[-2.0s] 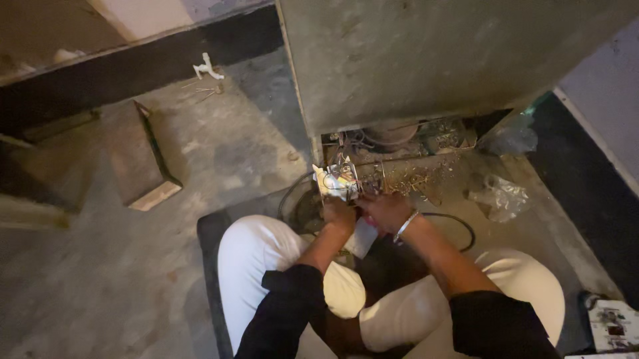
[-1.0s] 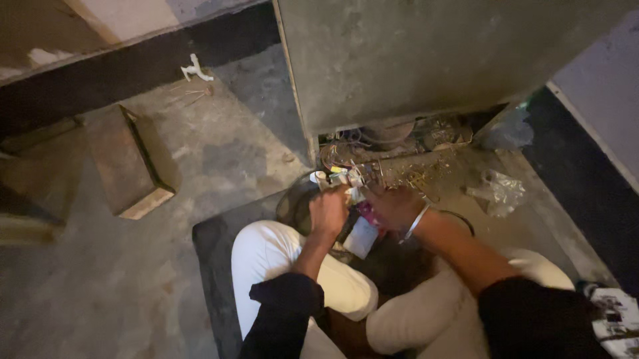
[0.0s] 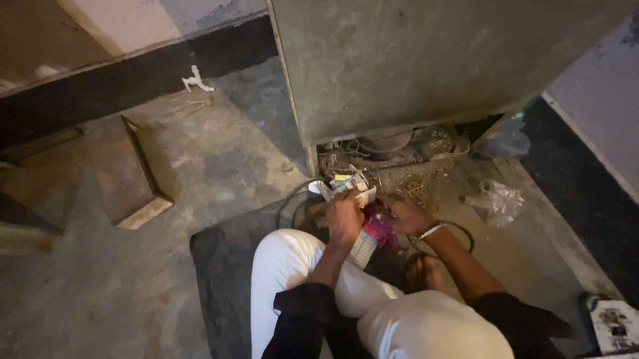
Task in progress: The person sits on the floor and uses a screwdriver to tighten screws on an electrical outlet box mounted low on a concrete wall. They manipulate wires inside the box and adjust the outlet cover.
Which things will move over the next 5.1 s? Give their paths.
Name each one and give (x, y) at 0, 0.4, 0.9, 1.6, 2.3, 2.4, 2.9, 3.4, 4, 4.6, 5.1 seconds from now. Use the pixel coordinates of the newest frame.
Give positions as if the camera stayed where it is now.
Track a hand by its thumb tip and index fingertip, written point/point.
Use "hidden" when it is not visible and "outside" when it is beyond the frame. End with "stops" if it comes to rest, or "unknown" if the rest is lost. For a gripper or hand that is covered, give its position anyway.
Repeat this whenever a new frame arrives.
cream plastic electrical box: (353, 189) (356, 192) (357, 193) (357, 193) (352, 196) (352, 198) (355, 203) (352, 204) (351, 201) (345, 197) (338, 193)
bundle of coloured wires with connectors: (342, 177) (339, 174) (348, 179) (351, 180) (351, 180) (351, 181) (355, 182) (354, 178) (353, 171) (354, 167) (347, 164)
left hand: (355, 205)/(360, 194) (350, 192)/(348, 190) (334, 196)/(338, 197) (341, 185)/(325, 170) (346, 184)/(344, 176) (345, 186)/(339, 178) (348, 183)/(343, 178) (350, 176)/(342, 175) (347, 171)/(322, 154) (339, 169)/(324, 154) (311, 183)/(317, 183)
right hand: (379, 219)/(376, 196) (361, 208)/(370, 186) (353, 213)/(371, 186) (369, 200)/(382, 173) (356, 201)/(363, 189) (355, 208)/(356, 197) (388, 218)/(372, 203) (371, 204)/(360, 192) (369, 192)/(361, 188) (366, 190)/(357, 180) (368, 191)/(360, 173)

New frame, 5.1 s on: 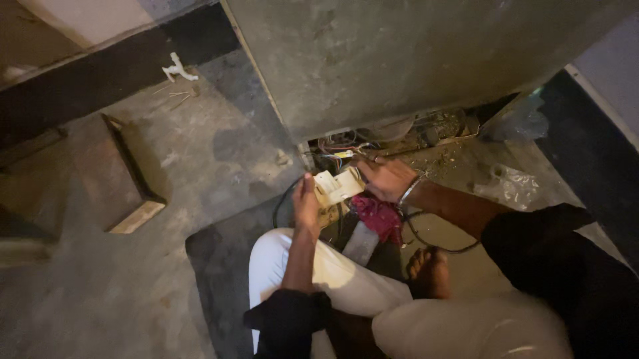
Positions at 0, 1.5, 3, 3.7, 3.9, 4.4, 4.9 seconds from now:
cream plastic electrical box: (337, 186) (346, 176) (341, 186) (343, 180) (344, 183) (339, 190) (358, 189)
left hand: (308, 177)/(315, 176) (342, 196)/(329, 186) (339, 202)/(326, 198) (334, 190)/(322, 180) (336, 190)/(323, 181) (343, 195)/(329, 186) (353, 199)/(332, 181)
right hand: (370, 185)/(361, 166) (375, 188)/(369, 159) (374, 154)/(377, 155) (373, 155)/(374, 157) (372, 155)/(375, 170) (373, 190)/(356, 175) (354, 178)/(362, 170)

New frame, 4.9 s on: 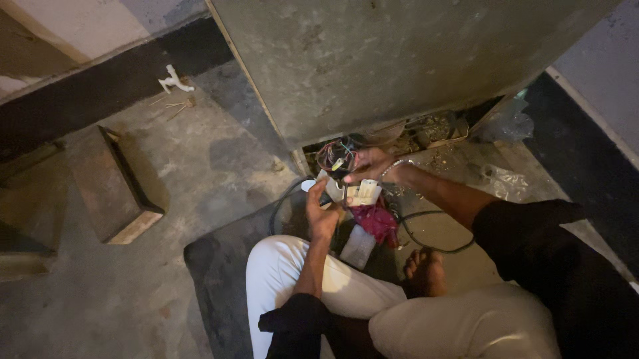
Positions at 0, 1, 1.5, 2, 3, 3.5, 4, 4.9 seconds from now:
cream plastic electrical box: (352, 191) (346, 194) (345, 194) (344, 195) (348, 189) (348, 181) (347, 176) (340, 181)
left hand: (348, 202)/(327, 185) (330, 189)/(334, 199) (323, 187)/(325, 196) (328, 189)/(323, 195) (330, 189)/(331, 179) (330, 189)/(329, 183) (329, 189)/(314, 187) (326, 192)/(329, 193)
right hand: (348, 181)/(356, 172) (348, 192)/(356, 193) (361, 196)/(359, 183) (353, 206)/(345, 185) (356, 205)/(344, 191) (355, 210)/(337, 198) (349, 209)/(340, 203) (362, 208)/(355, 169)

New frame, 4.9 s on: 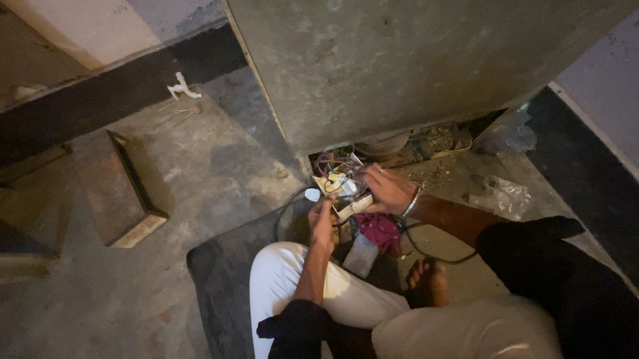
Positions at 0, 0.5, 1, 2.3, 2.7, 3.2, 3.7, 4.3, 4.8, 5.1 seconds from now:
cream plastic electrical box: (344, 187) (344, 185) (346, 187) (347, 184) (354, 183) (354, 181) (355, 182) (351, 178) (342, 167) (338, 164)
bundle of coloured wires with connectors: (340, 177) (337, 181) (340, 180) (341, 177) (346, 177) (346, 177) (347, 179) (343, 175) (335, 165) (332, 159)
left hand: (331, 198)/(333, 199) (334, 201)/(335, 198) (333, 200)/(336, 198) (329, 206)/(332, 197) (352, 207)/(349, 197) (349, 204)/(347, 195) (354, 206)/(350, 193) (349, 201)/(340, 185) (341, 198)/(317, 175) (334, 181)/(315, 161)
right hand: (366, 214)/(360, 176) (370, 212)/(346, 199) (366, 221)/(356, 169) (363, 183)/(364, 183) (358, 200)/(374, 189) (373, 180)/(377, 169) (363, 193)/(366, 178) (361, 196)/(367, 191) (348, 171)/(359, 178) (345, 148)/(342, 160)

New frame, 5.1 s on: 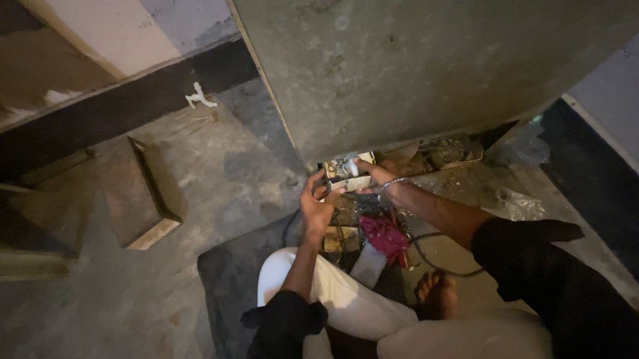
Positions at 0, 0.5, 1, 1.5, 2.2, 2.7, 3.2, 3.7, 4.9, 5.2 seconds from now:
left hand: (344, 190)/(326, 170) (339, 193)/(326, 176) (341, 187)/(319, 168) (335, 183)/(329, 173) (327, 178)/(320, 176) (324, 178)/(323, 178) (332, 178)/(332, 180) (333, 174)/(327, 175) (338, 193)/(337, 199) (331, 181)/(329, 179)
right hand: (355, 159)/(352, 170) (348, 178)/(355, 164) (355, 158)/(359, 160) (369, 151)/(355, 158) (355, 164)/(380, 159) (351, 170)/(365, 166) (349, 167)/(346, 168) (352, 161)/(347, 162) (361, 185)/(365, 187) (354, 177)/(361, 173)

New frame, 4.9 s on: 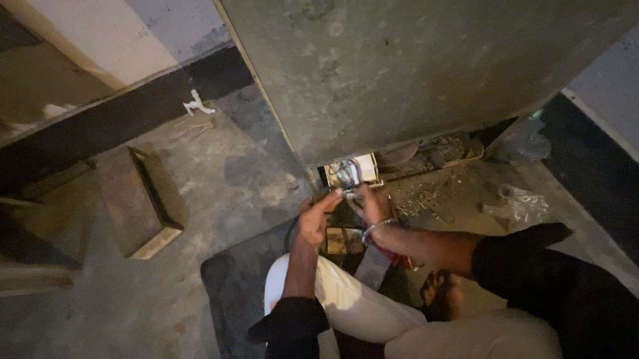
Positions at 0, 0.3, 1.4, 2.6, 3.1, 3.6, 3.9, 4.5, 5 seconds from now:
left hand: (337, 198)/(337, 203) (330, 186)/(328, 184) (321, 178)/(327, 183) (320, 181)/(325, 186) (322, 183)/(327, 189) (320, 181)/(322, 184) (318, 178)/(325, 183) (321, 171)/(324, 179) (322, 172)/(325, 183)
right hand: (361, 189)/(365, 191) (354, 182)/(360, 177) (349, 168)/(346, 168) (351, 169)/(350, 171) (348, 170)/(351, 174) (364, 162)/(358, 167) (347, 169)/(364, 161) stops

